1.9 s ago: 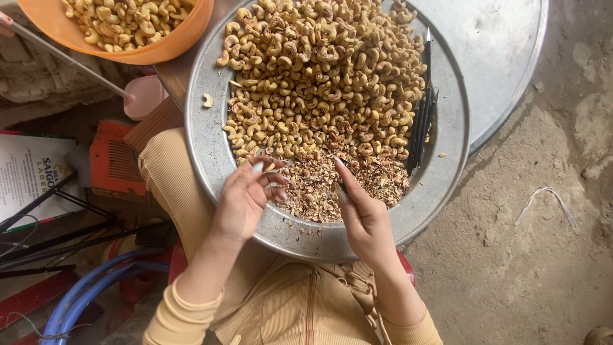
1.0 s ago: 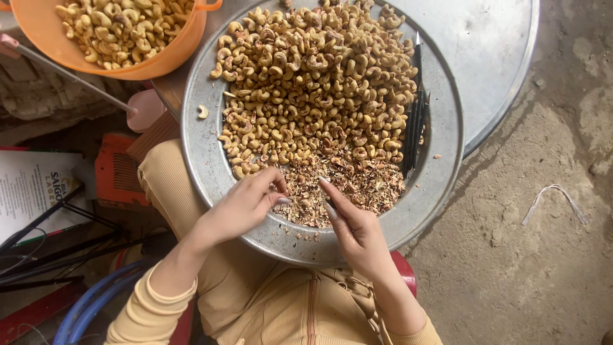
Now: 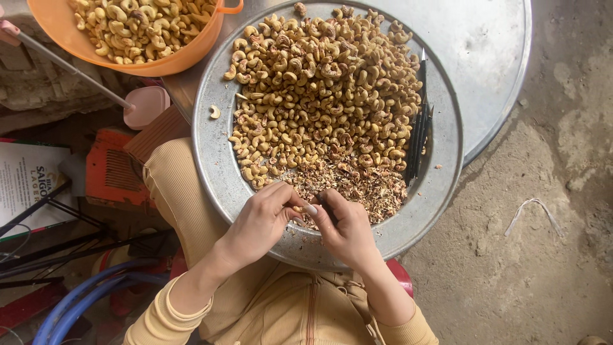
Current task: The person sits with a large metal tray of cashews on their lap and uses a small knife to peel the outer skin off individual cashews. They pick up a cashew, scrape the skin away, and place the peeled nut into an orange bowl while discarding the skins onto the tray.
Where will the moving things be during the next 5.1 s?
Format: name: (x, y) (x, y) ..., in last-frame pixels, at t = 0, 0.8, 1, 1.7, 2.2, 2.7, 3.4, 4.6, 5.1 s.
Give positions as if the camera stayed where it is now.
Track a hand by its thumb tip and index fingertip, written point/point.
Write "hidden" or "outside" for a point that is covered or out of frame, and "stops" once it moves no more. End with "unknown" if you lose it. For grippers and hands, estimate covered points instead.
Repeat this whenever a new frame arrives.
small dark peeling knife: (323, 206) (329, 199) (324, 199) (334, 196) (328, 202) (323, 207) (349, 211) (313, 205) (306, 205)
cashew nut: (299, 209) (308, 202) (311, 200) (308, 209) (311, 211) (309, 211) hidden hidden hidden
left hand: (304, 207)/(300, 209) (318, 211)/(307, 211) (321, 213)/(307, 213) (313, 216)/(314, 212) (310, 209)/(306, 232) (304, 201)/(303, 236) (280, 178)/(276, 167) (291, 188)/(308, 184) (296, 197)/(312, 193)
right hand: (312, 209)/(312, 210) (315, 204)/(323, 209) (319, 204)/(320, 219) (326, 197)/(320, 224) (316, 206)/(316, 221) (308, 213)/(311, 221) (331, 210)/(330, 216) (324, 219)/(311, 186) (312, 218)/(295, 185)

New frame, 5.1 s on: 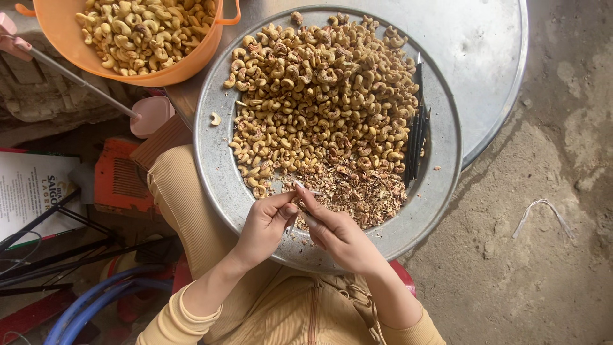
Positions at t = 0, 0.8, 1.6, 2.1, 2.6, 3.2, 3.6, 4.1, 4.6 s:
small dark peeling knife: (303, 208) (305, 212) (306, 208) (307, 209) (302, 212) (304, 212) (303, 215) (303, 215) (325, 210)
cashew nut: (294, 200) (295, 204) (295, 203) (294, 202) (291, 203) (291, 201) (289, 202) (289, 205) (267, 178)
left hand: (294, 200)/(310, 197) (299, 204)/(310, 207) (291, 199)/(307, 217) (295, 205)/(307, 199) (294, 207)/(299, 207) (296, 201)/(300, 203) (290, 204)/(292, 203) (294, 207)/(300, 212) (269, 187)/(281, 185)
right hand: (309, 220)/(292, 189) (314, 221)/(293, 194) (316, 222)/(300, 191) (317, 221)/(299, 194) (312, 222)/(295, 193) (314, 221)/(298, 190) (310, 224)/(294, 193) (309, 227)/(293, 194) (327, 219)/(314, 186)

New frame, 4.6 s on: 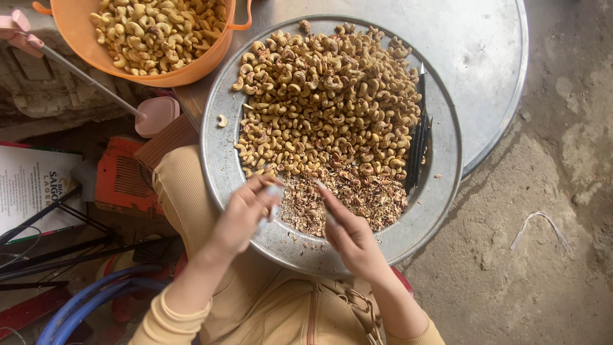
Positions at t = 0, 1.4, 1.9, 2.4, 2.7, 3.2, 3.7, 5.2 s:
small dark peeling knife: (328, 213) (303, 213) (301, 212) (306, 219) (303, 213) stops
cashew nut: hidden (289, 193) (291, 202) (292, 208) (295, 207) (291, 203) (293, 204) (295, 207)
left hand: (274, 188)/(285, 187) (286, 199)/(285, 198) (297, 207)/(294, 216) (297, 217)/(301, 213) (296, 217)/(302, 220) (297, 212)/(300, 211) (300, 211)/(302, 208) (293, 205)/(299, 218)
right hand: (329, 221)/(318, 188) (303, 226)/(295, 192) (308, 222)/(293, 192) (313, 231)/(293, 201) (316, 226)/(300, 196) (319, 219)/(297, 192) (315, 226)/(299, 196) (312, 226)/(295, 198)

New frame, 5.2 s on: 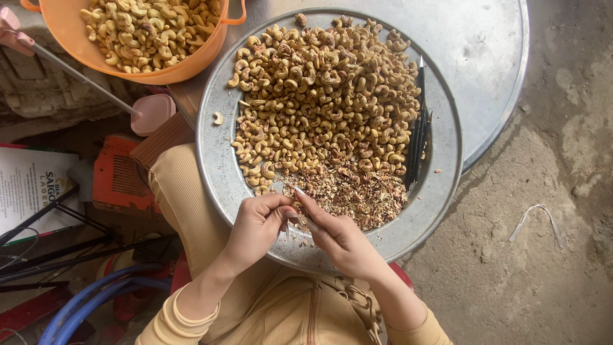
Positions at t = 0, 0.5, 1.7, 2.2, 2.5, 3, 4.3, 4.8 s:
small dark peeling knife: (305, 213) (317, 211) (326, 212) (323, 214) (312, 212) (337, 201) (310, 212) (306, 210)
cashew nut: hidden hidden hidden (274, 181) (275, 207) hidden (297, 203) (296, 202)
left hand: (292, 203)/(298, 216) (294, 200)/(296, 208) (266, 165)/(246, 159) (270, 169)/(274, 171) (281, 186)/(279, 181) (308, 203)/(309, 196) (304, 207)/(316, 199) (301, 204)/(310, 198)
right hand: (312, 224)/(295, 196) (318, 220)/(302, 191) (326, 223)/(316, 189) (321, 224)/(311, 188) (309, 223)/(301, 188) (338, 211)/(328, 181) (314, 223)/(300, 194) (317, 220)/(306, 188)

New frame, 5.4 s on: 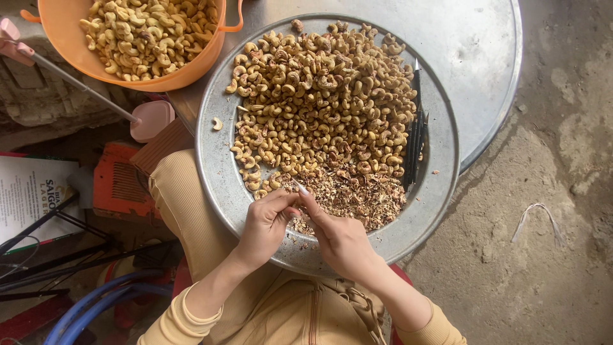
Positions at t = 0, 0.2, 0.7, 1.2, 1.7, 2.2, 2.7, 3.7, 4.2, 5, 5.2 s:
small dark peeling knife: (306, 212) (304, 212) (304, 213) (308, 217) (306, 215) (304, 212) (303, 215) (302, 219) (301, 219) (326, 201) (325, 204)
cashew nut: (298, 204) (296, 205) (296, 203) (297, 203) (295, 204) (294, 204) (293, 204) (289, 204) (289, 210) (258, 190) hidden
left hand: (300, 207)/(308, 202) (301, 206)/(310, 203) (298, 206)/(309, 203) (298, 207)/(308, 203) (301, 202)/(313, 203) (295, 205)/(309, 202) (301, 205)/(301, 202) (299, 206)/(296, 208) (297, 208)/(292, 213) (267, 198)/(271, 191) (234, 162)/(244, 188)
right hand: (318, 224)/(306, 192) (318, 220)/(301, 191) (315, 223)/(301, 191) (313, 228)/(296, 195) (320, 218)/(298, 192) (316, 224)/(300, 193) (317, 224)/(297, 195) (314, 226)/(300, 193) (311, 224)/(294, 192) (327, 213)/(314, 183) (326, 215)/(312, 187)

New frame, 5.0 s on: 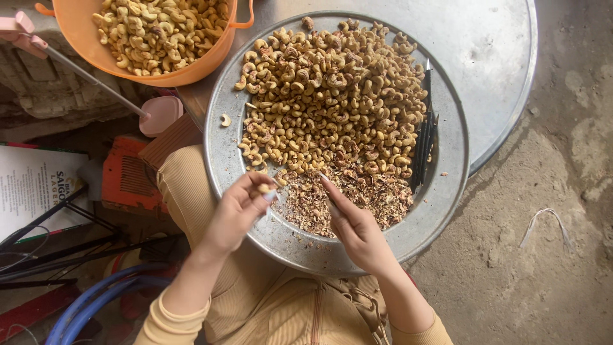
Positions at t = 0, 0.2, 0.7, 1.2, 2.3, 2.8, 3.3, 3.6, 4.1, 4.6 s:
small dark peeling knife: (331, 200) (330, 204) (326, 211) (328, 212) (330, 211) (329, 212) (328, 209) (331, 219) (314, 215) (311, 215)
cashew nut: hidden hidden hidden hidden hidden (297, 190) (291, 194) (293, 198) (302, 203) (299, 202)
left hand: (272, 196)/(276, 189) (240, 159)/(249, 186) (261, 164)/(254, 167) (293, 185)/(291, 173) (294, 179)/(289, 172) (297, 184)/(311, 186) (288, 185)/(307, 180) (290, 195)/(305, 191) (297, 201)/(315, 194) (291, 200)/(307, 195)
right hand: (332, 212)/(320, 182) (332, 215)/(318, 186) (330, 219)/(314, 189) (330, 222)/(316, 192) (334, 223)/(321, 193) (331, 223)/(318, 191) (329, 220)/(319, 188) (325, 223)/(322, 180) (314, 224)/(302, 184) (314, 225)/(302, 190)

